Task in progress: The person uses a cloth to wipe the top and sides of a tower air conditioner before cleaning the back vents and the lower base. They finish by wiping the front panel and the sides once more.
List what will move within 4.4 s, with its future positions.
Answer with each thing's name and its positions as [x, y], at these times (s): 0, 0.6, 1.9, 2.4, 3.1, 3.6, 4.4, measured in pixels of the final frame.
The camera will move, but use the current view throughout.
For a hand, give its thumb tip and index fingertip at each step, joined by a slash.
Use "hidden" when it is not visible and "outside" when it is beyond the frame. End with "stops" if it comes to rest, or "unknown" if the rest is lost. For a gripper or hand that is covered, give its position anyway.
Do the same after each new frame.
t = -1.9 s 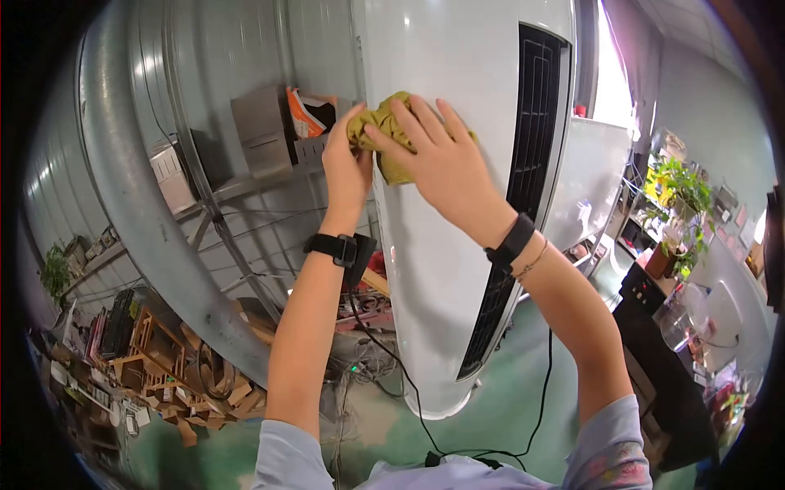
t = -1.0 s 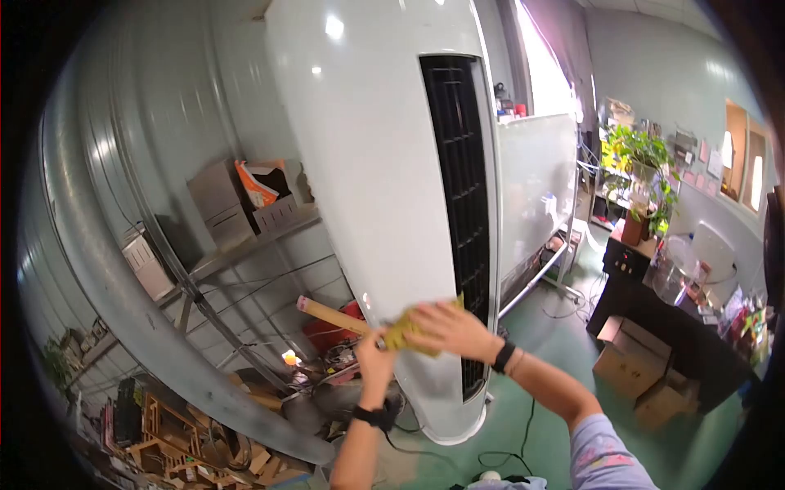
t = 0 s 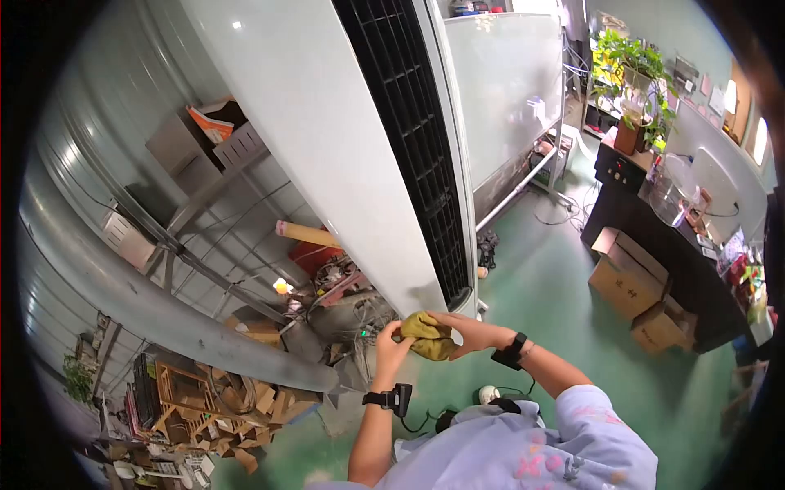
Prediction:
yellow-green cleaning cloth: [427, 334] [445, 337] [428, 316] [429, 309] [394, 268] [351, 182] [398, 269]
left hand: [413, 336]/[408, 323] [442, 356]/[433, 320] [407, 319]/[408, 298] [412, 327]/[397, 295] [376, 283]/[359, 247] [337, 194]/[333, 166] [394, 292]/[377, 270]
right hand: [448, 353]/[428, 310] [460, 323]/[446, 306] [456, 318]/[448, 282] [448, 317]/[439, 300] [423, 269]/[417, 219] [383, 194]/[346, 191] [408, 286]/[385, 283]

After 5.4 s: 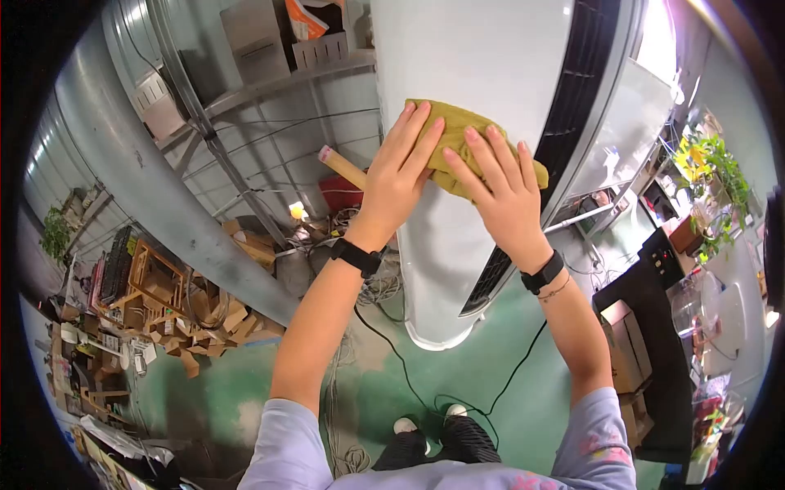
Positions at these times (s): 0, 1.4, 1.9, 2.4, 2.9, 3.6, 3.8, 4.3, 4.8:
yellow-green cleaning cloth: [464, 145] [444, 306] [445, 293] [442, 318] [431, 336] [413, 319] [414, 323] [419, 336] [429, 330]
left hand: [429, 164]/[443, 123] [429, 311]/[427, 301] [437, 295]/[439, 289] [434, 326]/[434, 316] [427, 342]/[424, 333] [405, 321]/[402, 311] [408, 326]/[403, 316] [414, 339]/[411, 332] [417, 336]/[418, 330]
right hand: [474, 180]/[446, 150] [449, 309]/[433, 308] [453, 292]/[440, 292] [447, 323]/[437, 320] [441, 340]/[431, 337] [412, 327]/[402, 320] [413, 331]/[404, 324] [420, 343]/[411, 338] [440, 334]/[433, 333]

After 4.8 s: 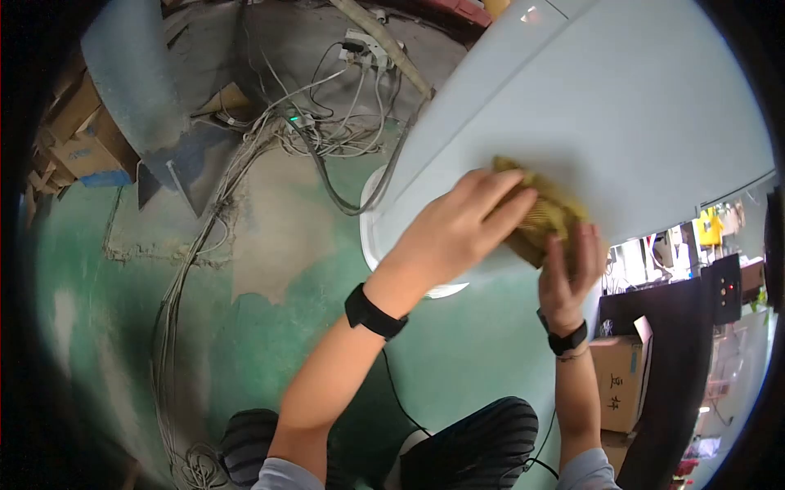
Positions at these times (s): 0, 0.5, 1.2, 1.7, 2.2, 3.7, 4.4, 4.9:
yellow-green cleaning cloth: [543, 214] [501, 228] [415, 276] [406, 266] [403, 205] [386, 222] [473, 265] hidden
left hand: [493, 223]/[521, 194] [472, 236]/[495, 217] [394, 273]/[401, 267] [385, 263]/[396, 254] [389, 207]/[396, 185] [389, 232]/[382, 211] [469, 295]/[453, 252] unknown
right hand: [545, 250]/[538, 235] [498, 268]/[488, 259] [429, 298]/[414, 287] [422, 289]/[411, 275] [407, 239]/[398, 214] [390, 250]/[379, 229] [486, 292]/[477, 281] unknown

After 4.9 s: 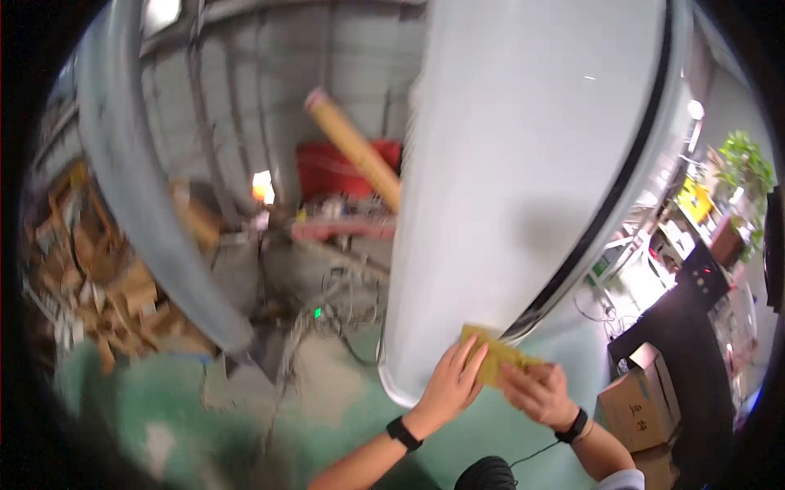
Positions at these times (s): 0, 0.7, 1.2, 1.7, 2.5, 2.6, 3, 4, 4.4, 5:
yellow-green cleaning cloth: [497, 358] hidden hidden hidden hidden hidden hidden [692, 36] [693, 45] [694, 49]

